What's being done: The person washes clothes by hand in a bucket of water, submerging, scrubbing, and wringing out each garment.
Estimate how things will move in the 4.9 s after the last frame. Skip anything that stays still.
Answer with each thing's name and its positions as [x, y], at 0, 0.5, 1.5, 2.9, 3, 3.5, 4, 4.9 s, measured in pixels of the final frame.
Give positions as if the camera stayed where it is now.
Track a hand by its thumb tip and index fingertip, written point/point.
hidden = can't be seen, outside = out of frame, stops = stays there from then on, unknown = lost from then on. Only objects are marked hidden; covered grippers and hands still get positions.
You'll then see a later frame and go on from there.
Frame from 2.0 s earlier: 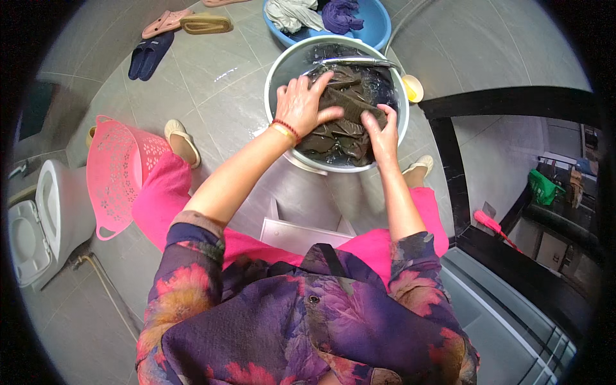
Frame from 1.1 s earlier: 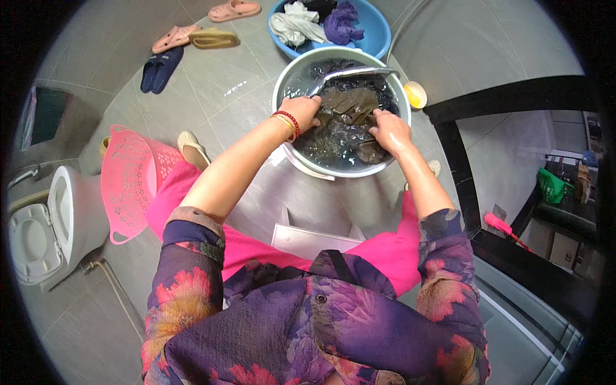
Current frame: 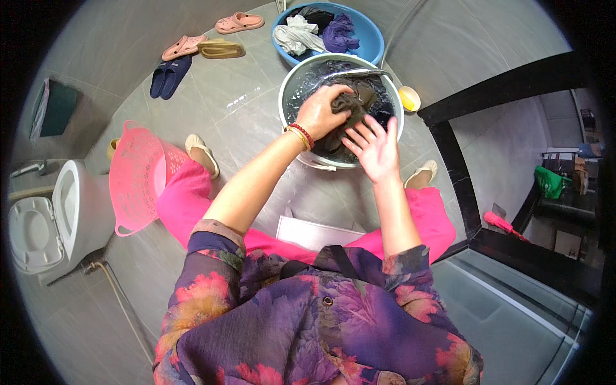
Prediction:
olive-brown garment: [348, 111] [338, 111] [344, 111] [340, 115] [357, 114] [349, 123] [347, 125] [349, 106]
left hand: [349, 114]/[349, 92] [363, 150]/[365, 138] [344, 75]/[346, 83] [351, 83]/[329, 67] [364, 130]/[360, 86] [369, 160]/[393, 149] [351, 115]/[342, 88] [342, 116]/[340, 95]
right hand: [395, 119]/[361, 119] [353, 121]/[335, 118] [337, 132]/[341, 131] [371, 96]/[358, 90] [391, 100]/[363, 91] [380, 111]/[364, 108] [371, 116]/[374, 113] [383, 80]/[378, 80]

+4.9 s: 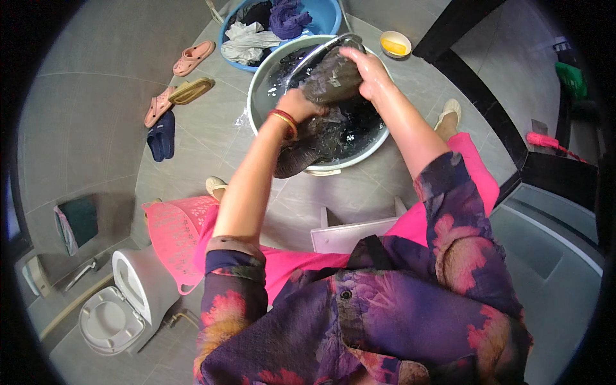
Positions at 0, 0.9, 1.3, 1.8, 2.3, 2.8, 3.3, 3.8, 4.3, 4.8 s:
olive-brown garment: [325, 96] [328, 108] [335, 137] [331, 116] [333, 106] [322, 103] [315, 105] [294, 90] [328, 87] [307, 105]
left hand: [324, 110]/[311, 86] [312, 94]/[315, 89] [338, 155]/[329, 145] [297, 117]/[325, 101] [323, 87]/[307, 76] [325, 102]/[305, 94] [293, 92]/[301, 80] [298, 88]/[311, 81] [339, 91]/[337, 81] [312, 94]/[326, 97]
right hand: [344, 49]/[341, 50] [363, 94]/[316, 94] [349, 133]/[324, 133] [352, 116]/[321, 105] [334, 145]/[333, 139] [340, 150]/[340, 130] [372, 119]/[341, 135] [316, 130]/[305, 122] [313, 185]/[315, 179] [327, 126]/[311, 117]

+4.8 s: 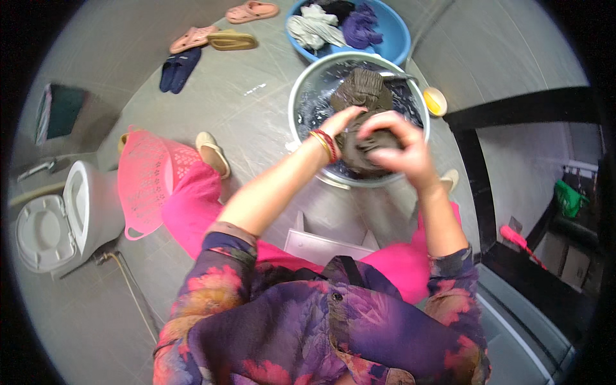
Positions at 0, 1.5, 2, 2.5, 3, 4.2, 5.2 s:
olive-brown garment: [364, 117] [358, 202] [345, 213] [354, 227] [404, 86] [350, 37] [350, 37]
black garment: hidden [369, 111] [369, 111] [369, 111] [369, 111] [363, 130] [366, 128]
left hand: [366, 109]/[374, 117] [379, 142]/[374, 128] [324, 104]/[380, 107] [368, 155]/[361, 152] [285, 76]/[286, 76] [340, 142]/[338, 130] [350, 167]/[354, 128]
right hand: [385, 147]/[375, 132] [348, 161]/[347, 150] [362, 168]/[333, 172] [333, 190]/[333, 177] [389, 54]/[365, 43] [382, 151]/[379, 134] [382, 157]/[381, 121]

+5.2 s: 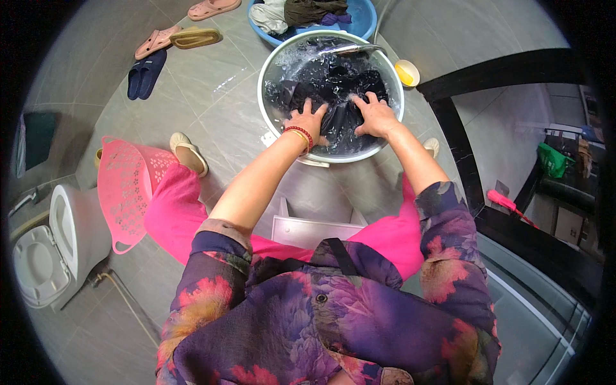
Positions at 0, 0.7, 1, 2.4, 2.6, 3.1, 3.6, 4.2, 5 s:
black garment: [337, 104] [334, 108] [329, 83] [328, 101] [334, 95] [377, 39] [372, 23] [328, 80] [353, 76]
left hand: [326, 145]/[326, 106] [329, 89]/[337, 77] [321, 42]/[326, 18] [294, 97]/[295, 96] [293, 83]/[294, 85] unknown
right hand: [358, 132]/[352, 96] [350, 121]/[350, 102] [381, 64]/[383, 54] [354, 108]/[355, 103] [376, 85]/[376, 80] unknown

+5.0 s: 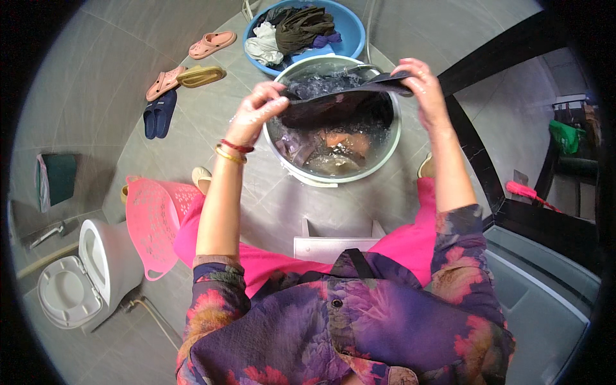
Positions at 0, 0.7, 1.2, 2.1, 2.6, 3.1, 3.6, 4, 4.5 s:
black garment: [337, 101] [334, 104] [331, 109] [330, 123] [329, 117] [325, 110] [332, 106] [323, 96] [337, 110]
left hand: [286, 105]/[283, 104] [301, 87]/[302, 78] [334, 90]/[329, 105] [397, 192]/[392, 177] [325, 117]/[312, 114] [318, 122]/[295, 96] [385, 126]/[374, 119] [289, 92]/[295, 82] [353, 114]/[330, 116]
right hand: [405, 77]/[396, 71] [388, 94]/[381, 77] [339, 121]/[328, 120] [353, 144]/[327, 141] [341, 121]/[334, 119] [299, 170]/[308, 156] [371, 99]/[351, 96] [379, 66]/[367, 62] [325, 142]/[319, 133]

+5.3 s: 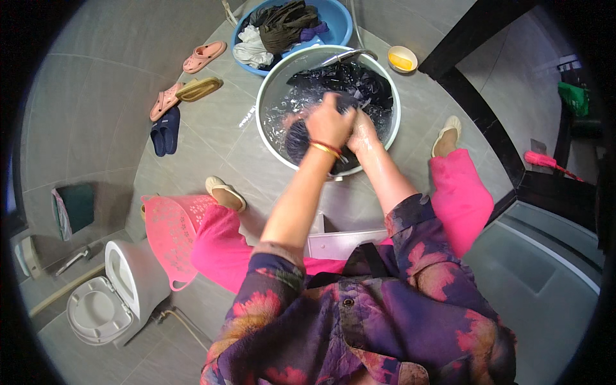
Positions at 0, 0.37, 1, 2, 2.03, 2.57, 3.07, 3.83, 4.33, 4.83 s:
black garment: [322, 120] [325, 105] [321, 115] [281, 49] [289, 48] [323, 134] [311, 132] [319, 124] [320, 125] [294, 123]
left hand: [347, 113]/[334, 101] [320, 107]/[304, 95] [356, 121]/[349, 109] unknown
right hand: [346, 101]/[334, 102] [335, 102]/[346, 83] [337, 99]/[329, 95] [316, 100]/[314, 104] [321, 100]/[320, 105] [335, 149]/[311, 153] [327, 125]/[288, 119] [348, 162]/[352, 140] [386, 133]/[364, 136] [305, 181]/[298, 181]

